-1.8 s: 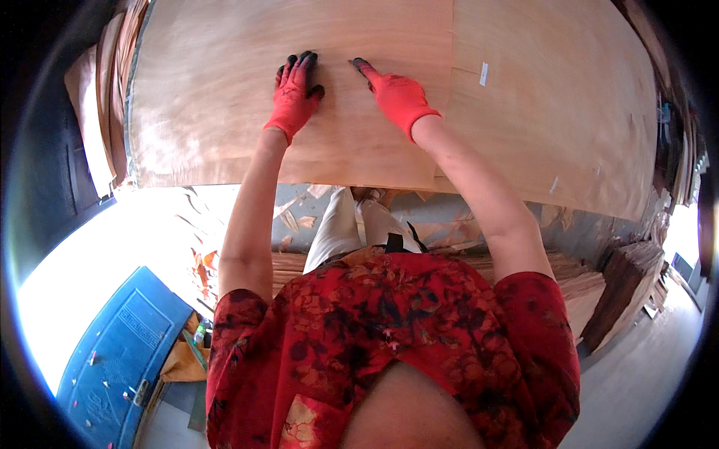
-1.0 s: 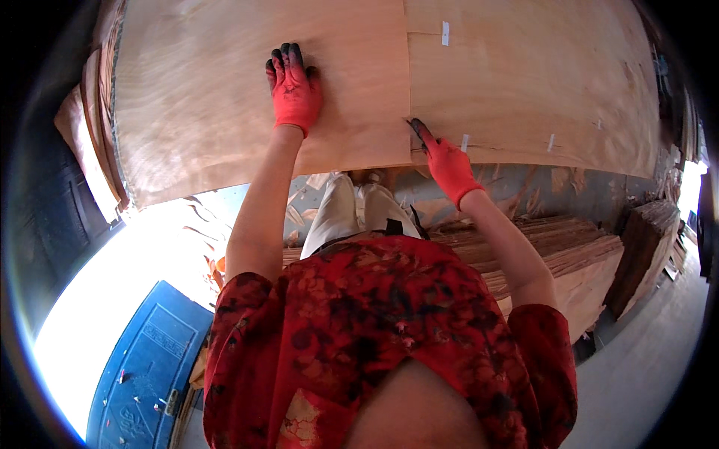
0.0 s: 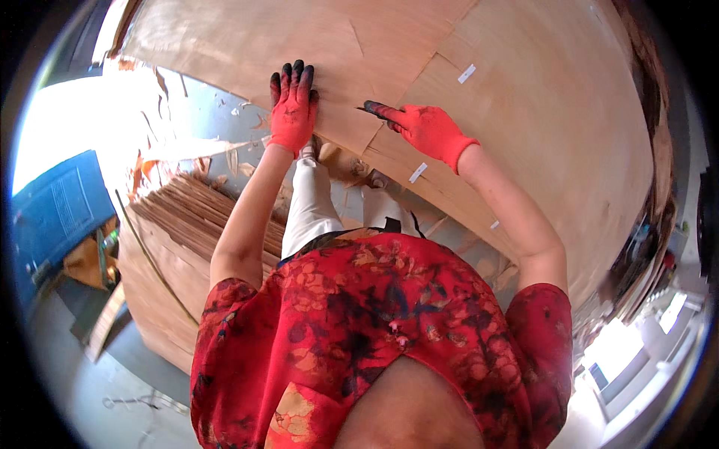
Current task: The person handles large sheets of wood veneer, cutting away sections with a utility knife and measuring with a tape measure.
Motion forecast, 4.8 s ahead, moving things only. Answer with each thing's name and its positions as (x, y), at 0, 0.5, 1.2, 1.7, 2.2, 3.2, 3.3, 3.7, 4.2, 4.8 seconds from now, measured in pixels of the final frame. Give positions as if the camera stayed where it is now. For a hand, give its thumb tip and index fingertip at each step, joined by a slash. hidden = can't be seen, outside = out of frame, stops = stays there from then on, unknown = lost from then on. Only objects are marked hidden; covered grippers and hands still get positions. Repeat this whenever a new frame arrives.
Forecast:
green and yellow utility knife: (380, 114) (353, 128) (372, 115) (414, 103) (429, 86) (369, 16) (368, 17) (458, 32) (449, 5) (438, 32)
left hand: (314, 93)/(309, 68) (321, 93)/(317, 69) (318, 97)/(316, 72) (320, 94)/(316, 70) (316, 94)/(313, 69) (358, 29)/outside (358, 30)/outside (356, 31)/(344, 5) outside outside
right hand: (398, 126)/(375, 108) (378, 128)/(345, 128) (401, 113)/(368, 114) (442, 105)/(408, 100) (430, 101)/(424, 79) (384, 20)/(361, 13) (383, 20)/(360, 14) (475, 40)/(452, 24) (451, 13)/outside (438, 41)/(442, 25)

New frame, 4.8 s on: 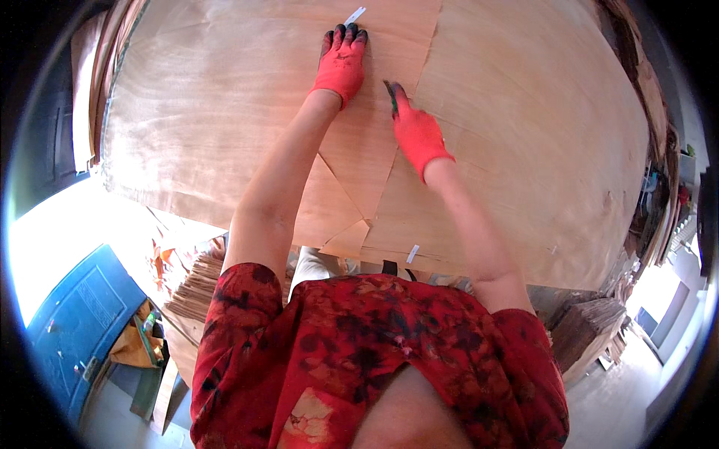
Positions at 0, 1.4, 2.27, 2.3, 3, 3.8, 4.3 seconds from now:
green and yellow utility knife: (394, 101) (390, 30) outside outside (426, 48) (430, 50) (424, 21)
left hand: (356, 50)/(361, 32) (365, 44)/(350, 12) (363, 1)/outside (361, 1)/outside (369, 5)/outside (372, 6)/outside (376, 8)/outside
right hand: (396, 113)/(396, 89) (409, 30)/(390, 24) (405, 3)/outside (401, 3)/outside (441, 59)/(425, 37) (442, 63)/(432, 38) (432, 25)/(429, 1)

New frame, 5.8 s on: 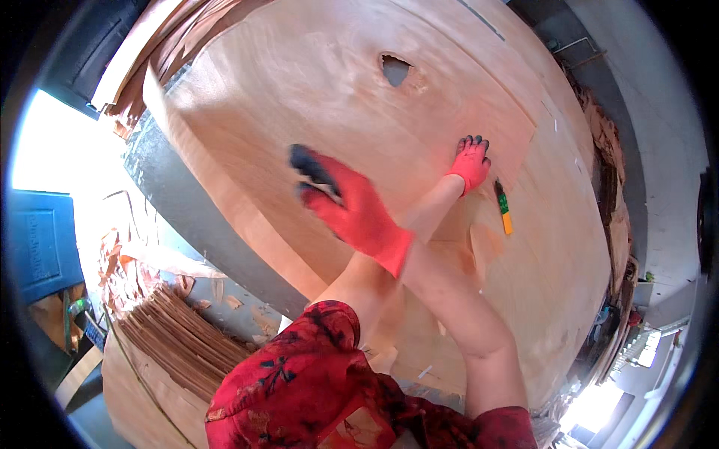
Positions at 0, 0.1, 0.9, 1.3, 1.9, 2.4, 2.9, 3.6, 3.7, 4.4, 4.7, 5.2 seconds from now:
long thin bamboo stick: (140, 387) (140, 387) (140, 387) (176, 445) (136, 391) (81, 291) (177, 276) (346, 119) (366, 127) (368, 133) stops
large triangular veneer offcut: (485, 241) (485, 241) (485, 241) (485, 241) (485, 241) (485, 241) (485, 241) (452, 252) (450, 250) hidden hidden hidden
left hand: (488, 164)/(486, 146) (491, 167)/(490, 149) (342, 237)/(338, 211) (161, 391)/(153, 391) (150, 396)/(148, 394) (111, 211)/(125, 194) (147, 362)/(165, 345) (301, 151)/(284, 133) (320, 160)/(312, 123) (368, 200)/(374, 169) stops
right hand: (302, 195)/(301, 157) (341, 200)/(344, 162) (360, 289)/(367, 262) (374, 286)/(372, 264) (236, 304)/(228, 281) (124, 360)/(122, 351) (260, 113)/(245, 132) (465, 244)/(492, 228) (464, 245)/(485, 230) (514, 383)/(527, 378) (510, 249)/(521, 237) (510, 215)/(521, 209)

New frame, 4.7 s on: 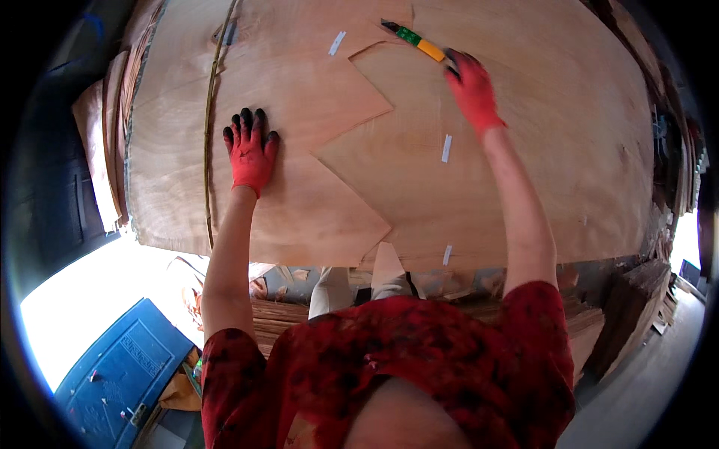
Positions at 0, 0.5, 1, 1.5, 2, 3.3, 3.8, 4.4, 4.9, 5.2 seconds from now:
green and yellow utility knife: (415, 39) (439, 32) (436, 40) (470, 25) (385, 14) (411, 51) (409, 52) (430, 44) outside (363, 6)
left hand: (274, 133)/(260, 108) (274, 136)/(258, 112) (334, 77)/(323, 52) (374, 56)/(364, 35) (374, 55)/(365, 34) (376, 54)/(365, 32) (376, 53)/(366, 33) (377, 53)/(367, 32) (387, 48)/(377, 27) (386, 50)/(376, 29)
right hand: (454, 71)/(457, 53) (437, 40)/(446, 27) (425, 40)/(421, 37) (461, 32)/(464, 21) (385, 16)/(379, 3) (414, 58)/(405, 41) (413, 59)/(404, 41) (436, 55)/(428, 36) outside outside

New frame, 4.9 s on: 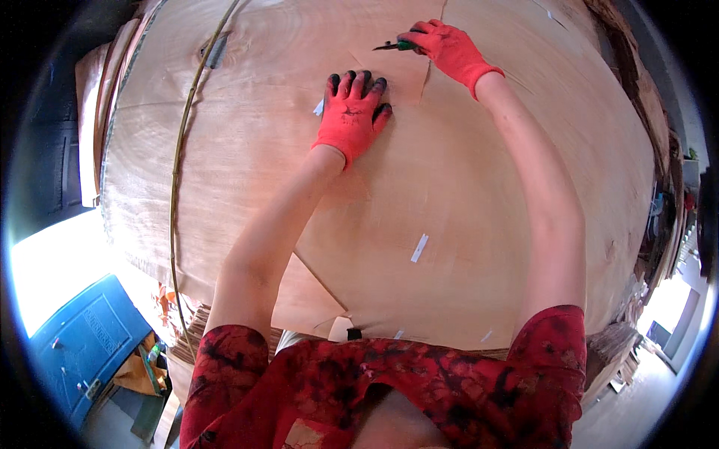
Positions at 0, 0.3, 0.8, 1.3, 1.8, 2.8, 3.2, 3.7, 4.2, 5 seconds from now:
green and yellow utility knife: (404, 46) (374, 47) (413, 38) (467, 80) (463, 73) (425, 62) (416, 76) (500, 229) (522, 355) (429, 342)
triangular veneer offcut: hidden hidden hidden (422, 54) (422, 54) (422, 54) (422, 54) (500, 205) (461, 395) hidden
left hand: (386, 110)/(381, 80) (384, 112)/(380, 83) (380, 115)/(376, 86) (383, 112)/(378, 82) (387, 20)/(382, 2) (383, 19)/(379, 1) (383, 18)/outside outside (253, 208)/(253, 184) (206, 311)/(178, 297)
right hand: (421, 48)/(405, 39) (396, 41)/(373, 37) (434, 35)/(411, 28) (468, 75)/(468, 71) (462, 77)/(462, 73) (433, 82)/(425, 56) (414, 87)/(426, 69) (507, 238)/(510, 227) (506, 360)/(519, 355) (417, 347)/(432, 335)

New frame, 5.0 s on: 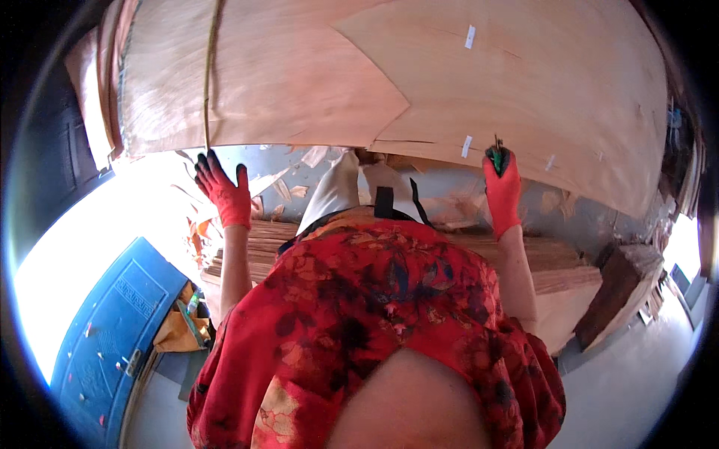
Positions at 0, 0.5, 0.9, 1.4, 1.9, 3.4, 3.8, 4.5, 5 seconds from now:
green and yellow utility knife: (498, 161) (495, 69) (486, 59) (473, 71) stops
long thin bamboo stick: (210, 51) (212, 91) (177, 107) (164, 66) outside outside stops
long white tape strip: hidden hidden hidden hidden hidden hidden hidden (111, 71) (96, 104)
left hand: (243, 164)/(210, 150) (219, 187)/(202, 176) (172, 148)/(164, 137) (154, 66)/(156, 56) outside (154, 47)/(157, 39) (188, 18)/(192, 14) (99, 101)/(103, 98) (76, 166)/(82, 156)
right hand: (487, 163)/(499, 151) (488, 75)/(505, 60) (470, 66)/(499, 49) (380, 57)/(397, 33) (281, 41)/(290, 14) (160, 121)/(173, 97) (157, 126)/(169, 97) (149, 101)/(153, 80) (102, 84)/(102, 82)

